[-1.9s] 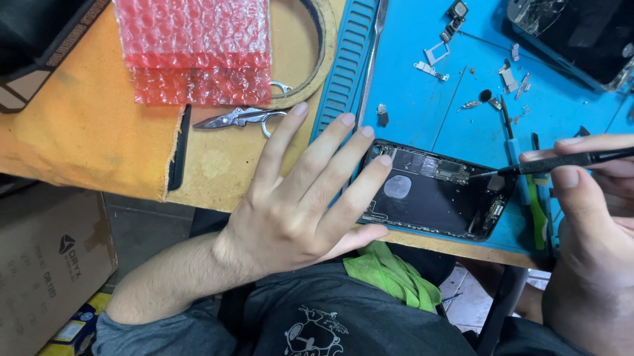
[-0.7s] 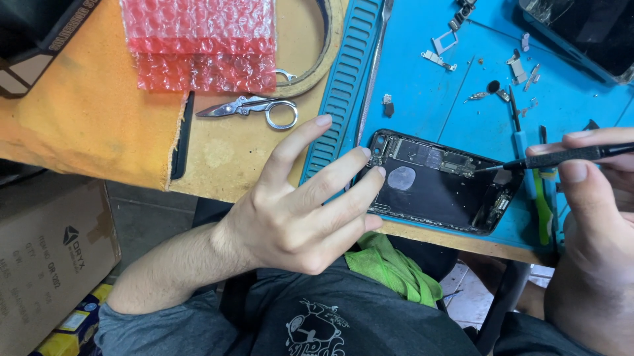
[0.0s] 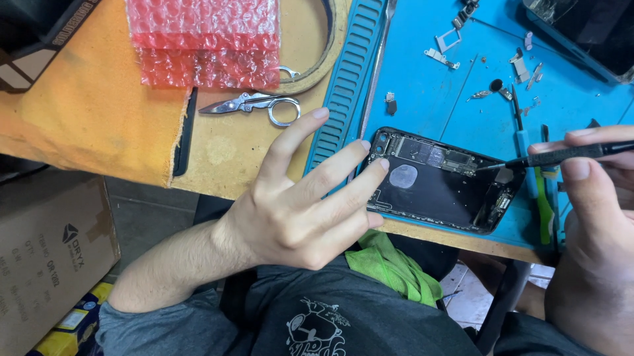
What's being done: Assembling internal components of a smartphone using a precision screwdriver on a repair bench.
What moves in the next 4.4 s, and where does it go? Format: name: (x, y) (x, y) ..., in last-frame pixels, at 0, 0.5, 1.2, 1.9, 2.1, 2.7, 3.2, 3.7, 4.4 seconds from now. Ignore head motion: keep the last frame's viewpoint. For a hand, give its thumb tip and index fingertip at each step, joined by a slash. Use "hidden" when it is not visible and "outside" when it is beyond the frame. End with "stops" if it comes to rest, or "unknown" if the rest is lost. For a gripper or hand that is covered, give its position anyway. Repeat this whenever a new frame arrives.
black precision screwdriver: (570, 154) (560, 176) (462, 166) (465, 186) (464, 183) (463, 183) (441, 203) (417, 231) (448, 221)
left hand: (391, 225)/(354, 202) (369, 190)/(344, 207) (327, 202)/(335, 195) (335, 189)/(336, 184) (334, 189)/(337, 181) (336, 186)/(337, 178) (337, 181)/(340, 177) (330, 180)/(331, 184) (331, 178)/(330, 184)
right hand: (570, 155)/(571, 134) (544, 181)/(548, 157) (459, 165)/(524, 121) (449, 177)/(452, 178) (445, 175)/(451, 172) (443, 176)/(449, 177) (444, 196)/(479, 194) (432, 216)/(430, 274) (435, 227)/(423, 194)

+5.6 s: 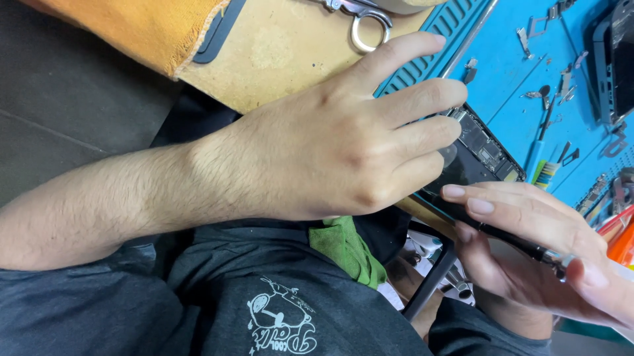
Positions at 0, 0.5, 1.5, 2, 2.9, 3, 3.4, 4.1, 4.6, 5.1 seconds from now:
black precision screwdriver: (487, 228) (522, 223) (526, 145) (539, 153) (531, 173) (526, 172) (527, 172) (539, 170) (548, 172) (524, 219)
left hand: (438, 138)/(413, 147) (446, 137)/(417, 149) (473, 210)/(462, 163) (473, 181)/(473, 162) (470, 171)/(459, 172) (468, 171)/(455, 175) (468, 173)/(458, 173) (467, 167)/(460, 169) (471, 199)/(495, 152) (417, 233)/(463, 173)
right hand: (464, 220)/(470, 198) (494, 216)/(536, 204) (488, 160)/(599, 117) (517, 156)/outside (508, 167)/(548, 170) (505, 162)/(516, 183) (505, 163)/(521, 175) (510, 167)/(633, 152) (514, 168)/outside (485, 225)/outside

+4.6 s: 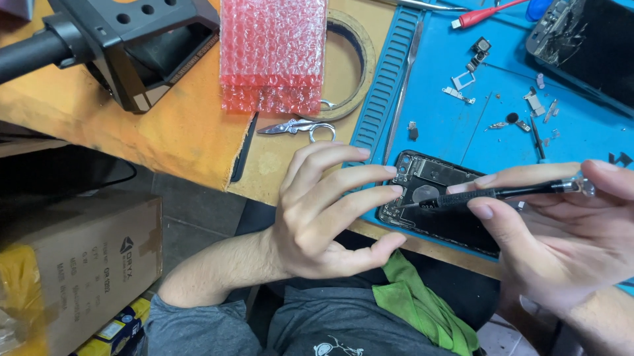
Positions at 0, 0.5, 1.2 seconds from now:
black precision screwdriver: (497, 193) (430, 239) (442, 239)
left hand: (405, 229)/(397, 192) (403, 267)/(400, 210) (378, 239)/(375, 210)
right hand: (473, 195)/(571, 167) (443, 251)/(455, 259) (451, 250)/(428, 216)

